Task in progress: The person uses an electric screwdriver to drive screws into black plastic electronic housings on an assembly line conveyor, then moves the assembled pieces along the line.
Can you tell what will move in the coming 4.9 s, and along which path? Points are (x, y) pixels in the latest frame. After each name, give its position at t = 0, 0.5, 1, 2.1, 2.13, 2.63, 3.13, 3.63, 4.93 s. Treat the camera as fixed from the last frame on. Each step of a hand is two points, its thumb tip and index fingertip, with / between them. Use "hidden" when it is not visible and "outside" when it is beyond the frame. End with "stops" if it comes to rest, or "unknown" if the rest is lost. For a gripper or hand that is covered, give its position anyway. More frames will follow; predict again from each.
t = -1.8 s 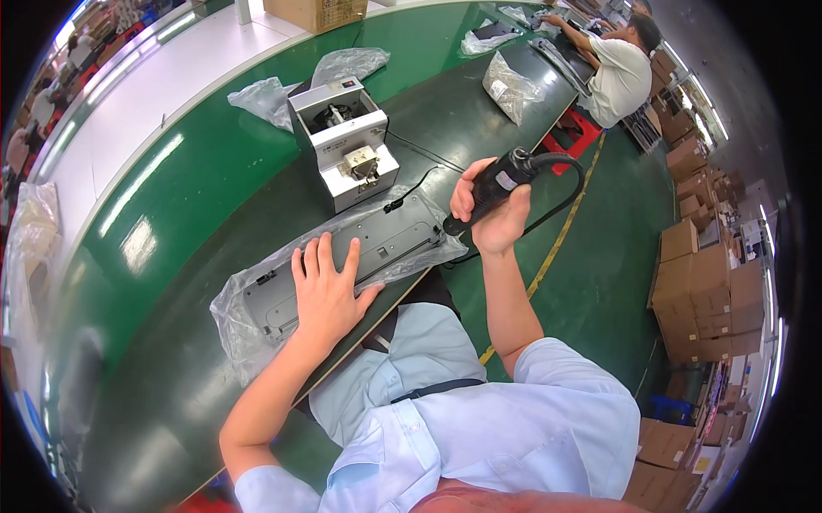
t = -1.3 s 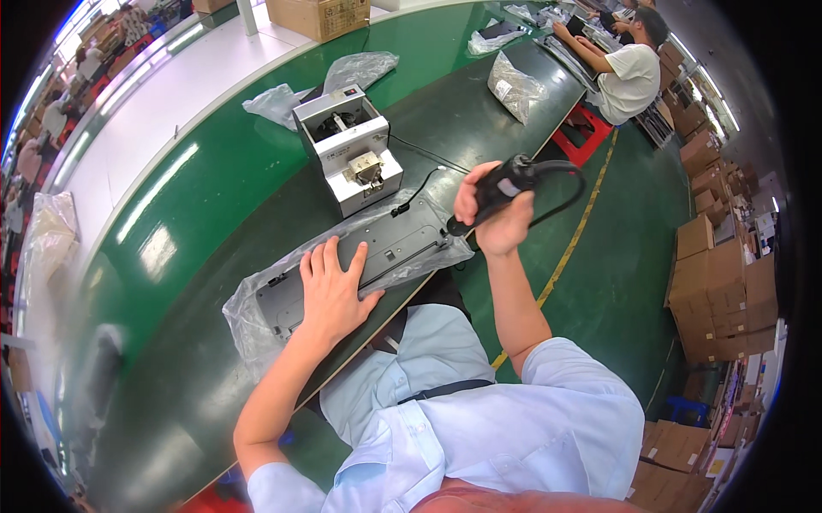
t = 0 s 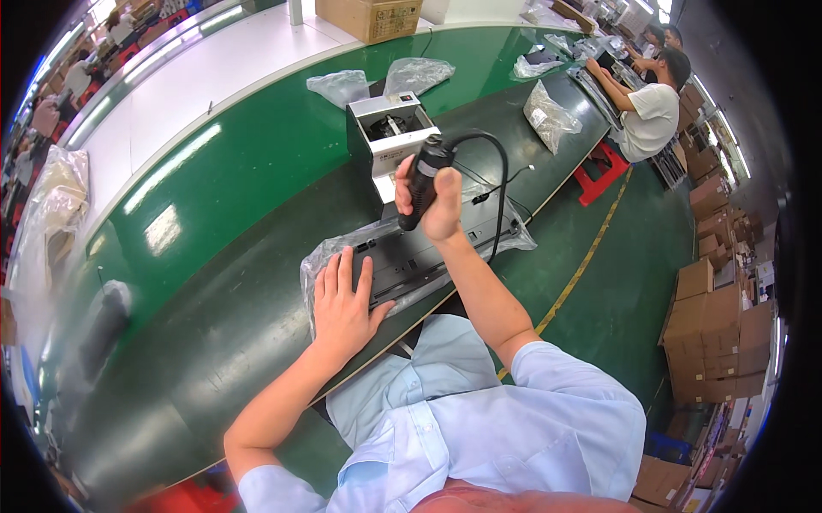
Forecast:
black electric screwdriver: (424, 180) (461, 179) (441, 223) (362, 201) (362, 202) (455, 141) (421, 252) (401, 279) (498, 216)
black keyboard housing in plastic wrap: (414, 250) (416, 258) (419, 258) (421, 255) (422, 255) (417, 256) (414, 259) (418, 259) (244, 198)
left hand: (386, 303)/(366, 259) (387, 305)/(362, 260) (386, 305)/(363, 260) (393, 306)/(368, 269) (393, 306)/(367, 270) (392, 307)/(367, 272) (390, 310)/(366, 273) (387, 307)/(366, 267) (239, 251)/(224, 197)
right hand: (455, 172)/(405, 173) (497, 180)/(435, 166) (472, 227)/(414, 224) (392, 197)/(346, 206) (388, 200)/(343, 207) (503, 138)/(444, 123) (469, 254)/(391, 246) (442, 283)/(377, 277) (500, 177)/(481, 202)

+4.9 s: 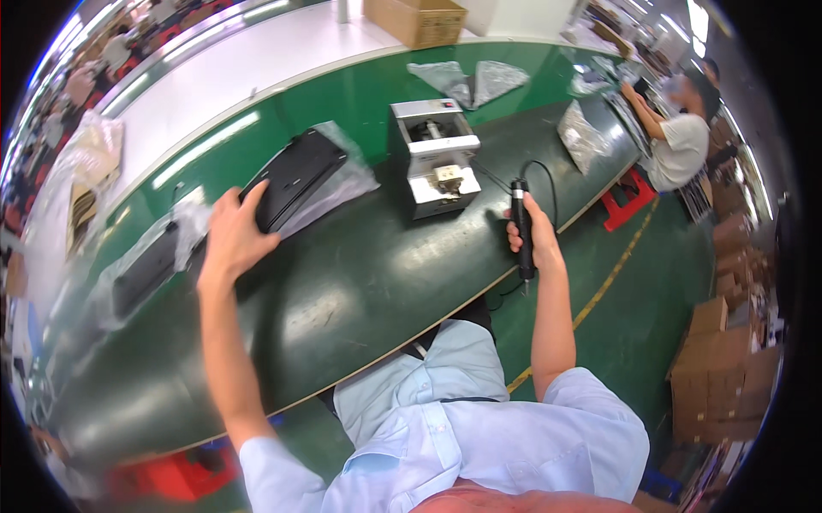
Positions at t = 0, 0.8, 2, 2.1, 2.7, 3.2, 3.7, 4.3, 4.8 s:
black electric screwdriver: (523, 231) (529, 232) (532, 233) (527, 233) (532, 236) (531, 240) (530, 246) stops
black keyboard housing in plastic wrap: (283, 186) (252, 142) stops
left hand: (271, 236)/(262, 183) (405, 290)/(414, 281) (473, 394)/(462, 376) (471, 391)/(460, 376) (467, 388)/(459, 375) (469, 398)/(461, 385) (470, 402)/(461, 392) (465, 405)/(454, 398) (184, 339)/(180, 334)

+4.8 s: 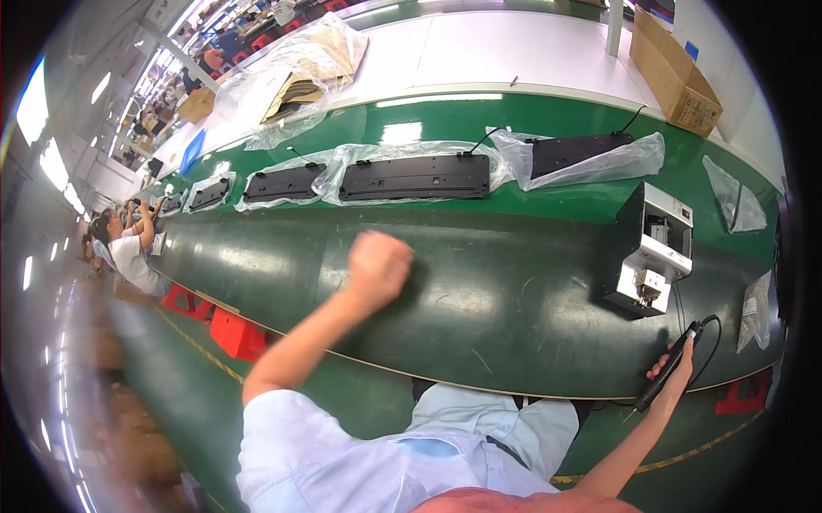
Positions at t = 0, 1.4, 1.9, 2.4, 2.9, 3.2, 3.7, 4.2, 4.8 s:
black electric screwdriver: (668, 368) (658, 365) (710, 422) (688, 289) (640, 315) (624, 304) (661, 301) (616, 358) (652, 287)
black keyboard housing in plastic wrap: (285, 183) (520, 324) (562, 335) (550, 336) (546, 339) (543, 338) (535, 334) (525, 337) (523, 332)
left hand: (401, 258)/(402, 253) (515, 349)/(539, 317) (558, 370)/(591, 343) (556, 379)/(577, 321) (552, 378)/(571, 321) (549, 376)/(570, 320) (540, 377)/(566, 324) (533, 374)/(559, 322) (529, 373)/(554, 321)
right hand: (692, 335)/(671, 344) (686, 338)/(665, 340) (705, 442)/(727, 380) (705, 319)/(681, 263) (661, 332)/(629, 289) (646, 320)/(611, 284) (679, 331)/(656, 275) (629, 384)/(601, 334) (673, 310)/(647, 263)

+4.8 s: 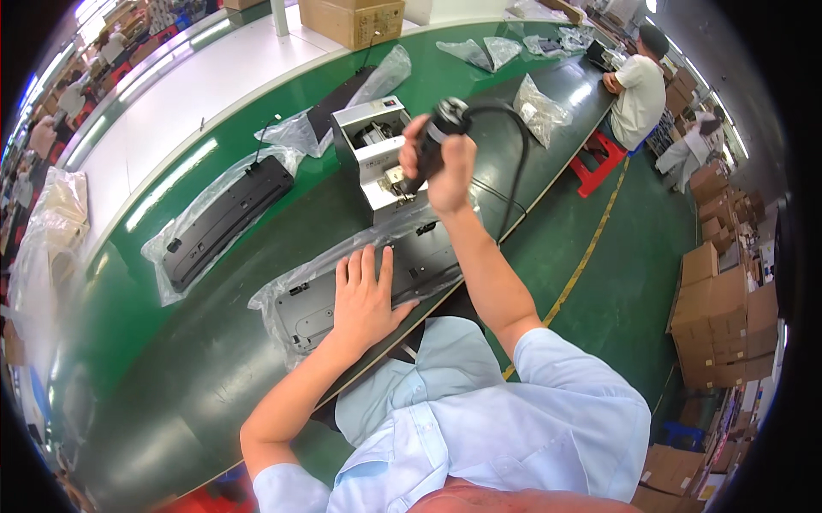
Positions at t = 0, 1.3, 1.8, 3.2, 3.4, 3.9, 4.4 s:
black electric screwdriver: (430, 145) (452, 169) (463, 220) (407, 169) (412, 200) (368, 229) (395, 190)
black keyboard housing in plastic wrap: (372, 278) hidden (358, 295) (401, 278) (395, 285) stops
right hand: (461, 140)/(413, 136) (481, 175)/(415, 157) (504, 222)/(438, 201) (440, 174)/(384, 155) (443, 199)/(381, 185) (393, 227)/(349, 223) (429, 191)/(374, 173)

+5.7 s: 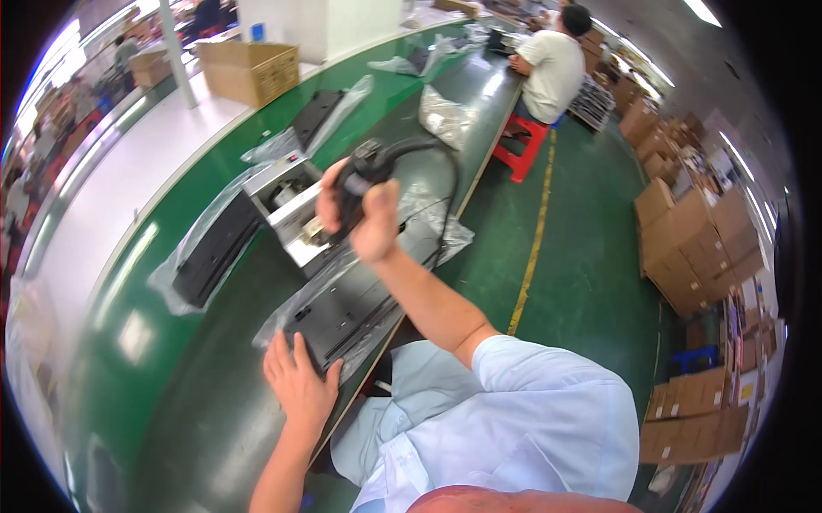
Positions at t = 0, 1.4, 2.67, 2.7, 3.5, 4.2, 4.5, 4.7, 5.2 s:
black electric screwdriver: (356, 189) (268, 290) (320, 333) (321, 333) (418, 244) (399, 279) (406, 283) (396, 282) (404, 289)
black keyboard housing in plastic wrap: (360, 298) (354, 302) (348, 302) (345, 306) (315, 349) (188, 405) (146, 328) (151, 318) (151, 315)
left hand: (332, 365)/(295, 336) (343, 361)/(302, 340) (337, 362)/(304, 338) (338, 358)/(308, 336) (347, 393)/(302, 341) (220, 408)/(178, 377) (174, 326)/(148, 297) (180, 316)/(162, 292) (236, 327)/(238, 317)
right hand: (386, 189)/(325, 189) (287, 278)/(256, 289) (344, 333)/(302, 335) (352, 324)/(305, 328) (403, 239)/(399, 244) (387, 271)/(377, 277) stops

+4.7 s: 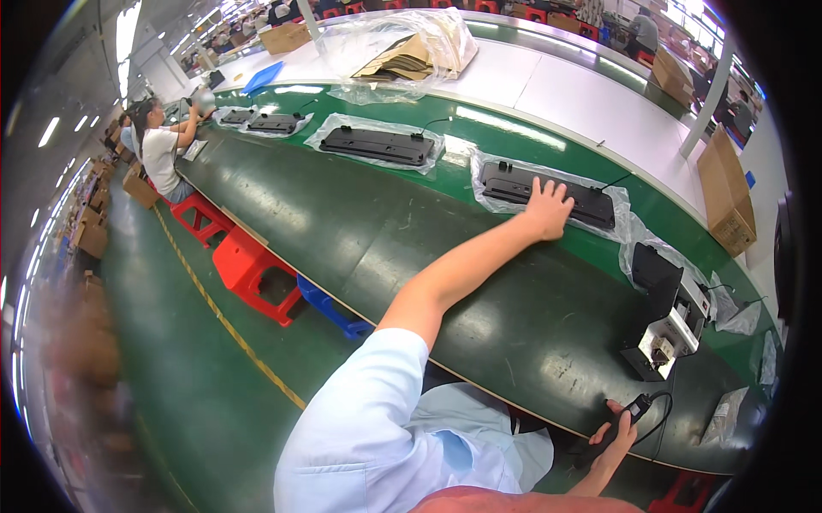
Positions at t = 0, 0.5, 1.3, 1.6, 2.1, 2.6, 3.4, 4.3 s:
black electric screwdriver: (620, 423) (616, 431) (618, 433) (623, 423) (624, 422) (619, 418) (610, 415) (598, 409)
left hand: (558, 224)/(570, 201) (574, 290)/(583, 290) (568, 283)/(573, 288) (562, 283)/(567, 288) (556, 279)/(561, 285) (547, 277)/(553, 282) (537, 272)/(541, 277) (520, 268)/(526, 269)
right hand: (629, 412)/(617, 410) (633, 411)/(621, 410) (623, 419)/(617, 418) (613, 416)/(610, 414) (616, 425)/(611, 421) (604, 421)/(597, 421) (597, 416)/(591, 414) (580, 415)/(577, 412)

